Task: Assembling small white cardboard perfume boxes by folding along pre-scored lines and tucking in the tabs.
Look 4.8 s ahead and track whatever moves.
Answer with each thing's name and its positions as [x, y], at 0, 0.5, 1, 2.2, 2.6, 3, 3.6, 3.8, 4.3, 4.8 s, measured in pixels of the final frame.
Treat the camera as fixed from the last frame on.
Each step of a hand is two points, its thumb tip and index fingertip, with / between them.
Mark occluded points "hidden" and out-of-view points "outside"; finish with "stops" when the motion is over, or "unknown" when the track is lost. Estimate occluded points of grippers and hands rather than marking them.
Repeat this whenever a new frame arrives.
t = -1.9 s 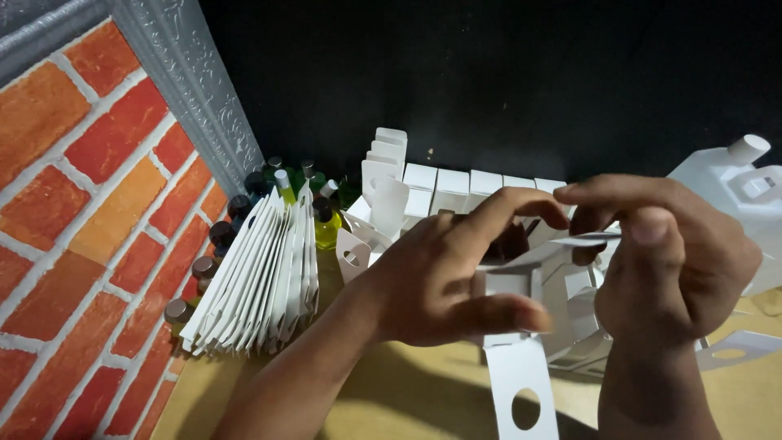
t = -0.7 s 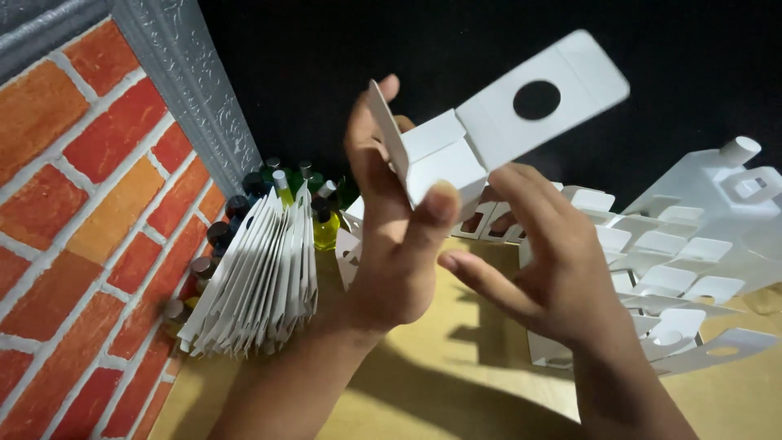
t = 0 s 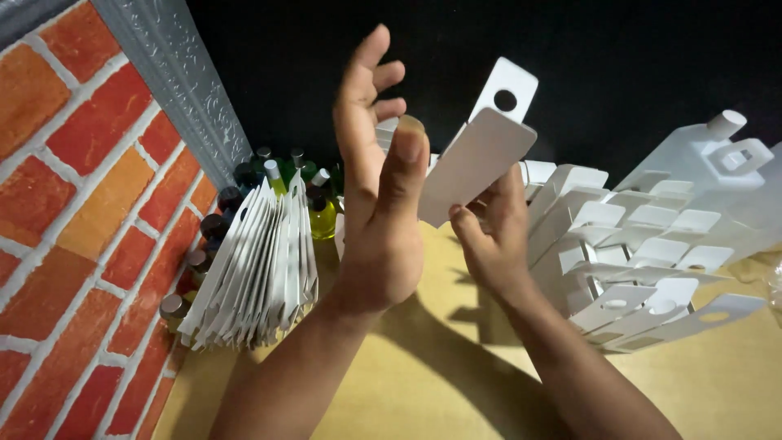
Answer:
white cardboard perfume box: [470, 165] [455, 216] [458, 238] [419, 214] [410, 235] [409, 232] [410, 239] [409, 239] [420, 234] [404, 228]
white cardboard perfume box: [375, 254] [375, 254] [375, 254] [375, 254] [375, 254] [375, 254] [366, 261] [369, 258] [358, 250] [363, 245]
left hand: [400, 142]/[378, 46] [409, 144]/[364, 35] [446, 159]/[375, 36] [469, 211]/[417, 81] [399, 304]/[326, 246] [414, 312]/[337, 257] [396, 289]/[331, 256] [398, 297]/[327, 254] [390, 279]/[334, 251] [391, 276]/[335, 246]
right hand: [460, 208]/[473, 166] [427, 242]/[456, 215] [427, 249]/[458, 208] [422, 256]/[428, 216] [404, 259]/[427, 220] [405, 260]/[424, 221] [404, 262]/[424, 223] [404, 263]/[425, 221] [410, 256]/[437, 222] [409, 257]/[427, 215]

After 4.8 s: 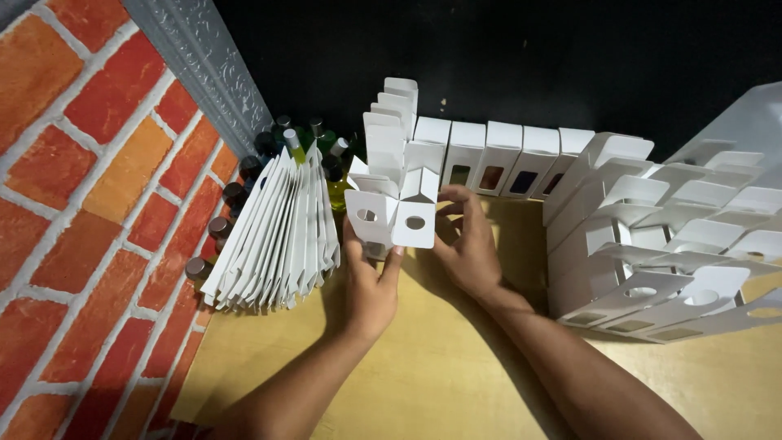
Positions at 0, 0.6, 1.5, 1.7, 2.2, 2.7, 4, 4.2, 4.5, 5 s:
right hand: [421, 230]/[442, 187] [424, 229]/[441, 206] [427, 232]/[439, 222] [428, 232]/[438, 221] [427, 232]/[436, 221] [428, 229]/[435, 188] stops

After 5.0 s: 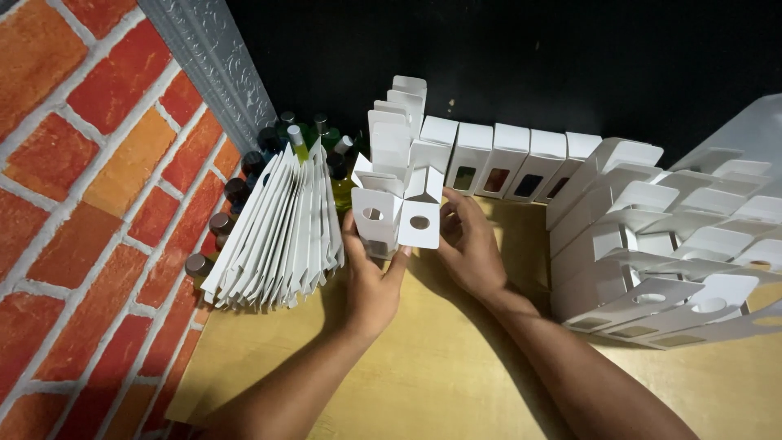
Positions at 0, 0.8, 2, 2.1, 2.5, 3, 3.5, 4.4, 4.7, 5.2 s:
left hand: [407, 255]/[351, 216] [417, 251]/[354, 210] [399, 274]/[351, 239] [402, 274]/[356, 239] [400, 270]/[357, 241] [392, 258]/[369, 240] [387, 254]/[366, 236] [464, 438]/[436, 403] [453, 434]/[447, 416] [461, 416]/[438, 419]
right hand: [428, 232]/[443, 189] [447, 227]/[474, 180] [437, 236]/[450, 219] [437, 235]/[447, 223] [430, 236]/[443, 224] [425, 241]/[441, 234] [423, 233]/[438, 235] [378, 279]/[356, 263] [375, 268]/[346, 253] [361, 287]/[350, 263]

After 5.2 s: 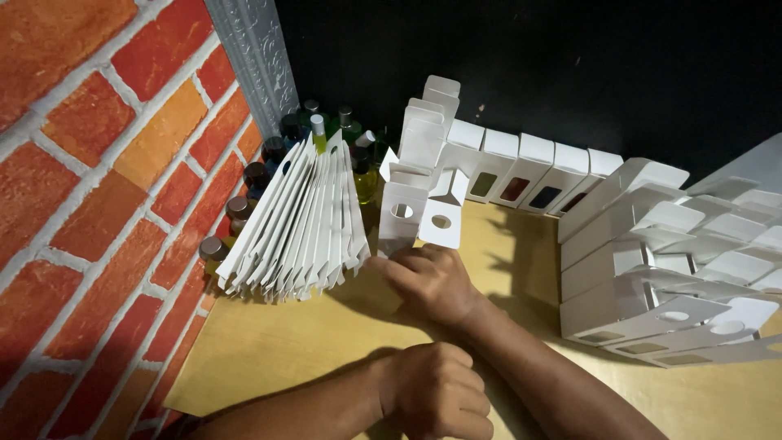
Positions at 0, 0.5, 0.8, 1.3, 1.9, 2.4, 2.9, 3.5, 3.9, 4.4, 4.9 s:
white cardboard perfume box blank: [356, 210] [359, 271] [368, 338] [605, 314] [618, 337] [651, 298] [641, 288] [663, 307] [669, 313] [664, 324] [663, 336]
left hand: [479, 421]/[454, 422] [494, 423]/[455, 428] [483, 417]/[464, 412] [481, 354]/[467, 355] outside/[656, 271] [623, 370]/[721, 201] [603, 353]/[690, 211] [656, 352]/[725, 226] [657, 348]/[754, 235] [656, 346]/[715, 233] [634, 349]/[727, 238]
right hand: [380, 284]/[373, 259] [392, 315]/[383, 304] [448, 335]/[442, 330] [707, 331]/[718, 322] [683, 339]/[695, 335] [707, 313]/[704, 254] [641, 368]/[701, 255] [634, 386]/[699, 318] [643, 381]/[657, 313] [610, 364]/[619, 280] [645, 410]/[641, 312]

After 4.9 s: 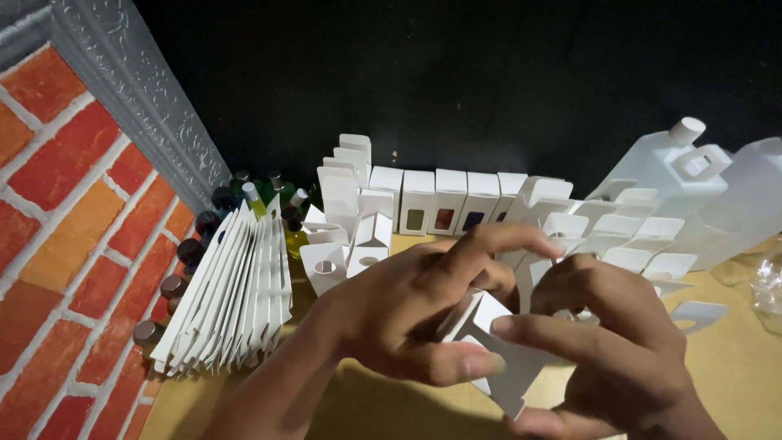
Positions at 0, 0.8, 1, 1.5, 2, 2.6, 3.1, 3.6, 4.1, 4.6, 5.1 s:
white cardboard perfume box blank: [495, 345] [496, 343] [497, 345] [501, 313] [515, 273] [530, 322] [494, 268] [478, 314] [485, 326] [509, 308] [480, 314]
left hand: [483, 360]/[545, 248] [486, 357]/[561, 255] [491, 369]/[572, 245] [455, 285]/[513, 217] [525, 333]/[523, 205] [506, 325]/[550, 226] [489, 270]/[506, 221] [437, 339]/[500, 247] [449, 326]/[481, 205] [477, 366]/[465, 304] [469, 356]/[459, 325]
right hand: [509, 414]/[503, 323] [492, 407]/[495, 322] [496, 359]/[499, 316] [527, 345]/[526, 327] [545, 325]/[556, 303] [568, 362]/[607, 244] [499, 322]/[552, 286] [523, 388]/[527, 335] [521, 350]/[500, 327] [508, 356]/[544, 327] [493, 395]/[503, 270]

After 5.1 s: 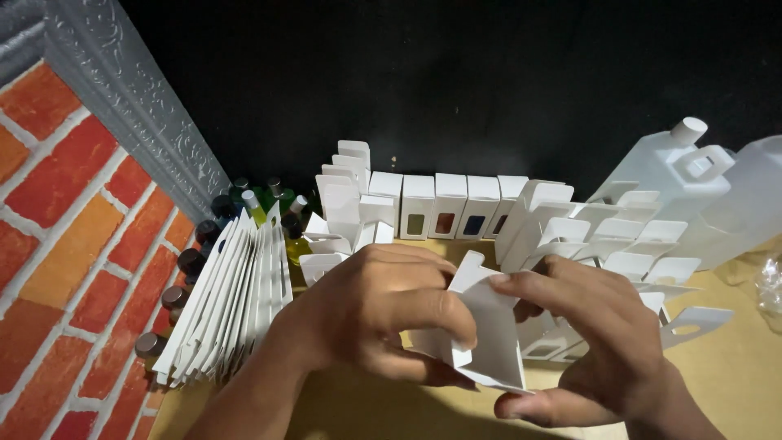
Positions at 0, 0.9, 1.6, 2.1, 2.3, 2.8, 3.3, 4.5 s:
white cardboard perfume box blank: [483, 328] [493, 332] [483, 339] [482, 337] [488, 349] [482, 350] [502, 337] [500, 339]
left hand: [473, 371]/[461, 340] [462, 359]/[467, 336] [454, 349]/[475, 313] [472, 341]/[465, 331] [465, 359]/[472, 346] [458, 378]/[478, 297] [469, 356]/[499, 300] [475, 362]/[478, 314]
right hand: [498, 411]/[505, 282] [547, 377]/[539, 328] [496, 397]/[536, 318] [487, 390]/[497, 286] [525, 364]/[502, 305] [514, 362]/[504, 323] [554, 311]/[548, 298] [567, 365]/[539, 287]

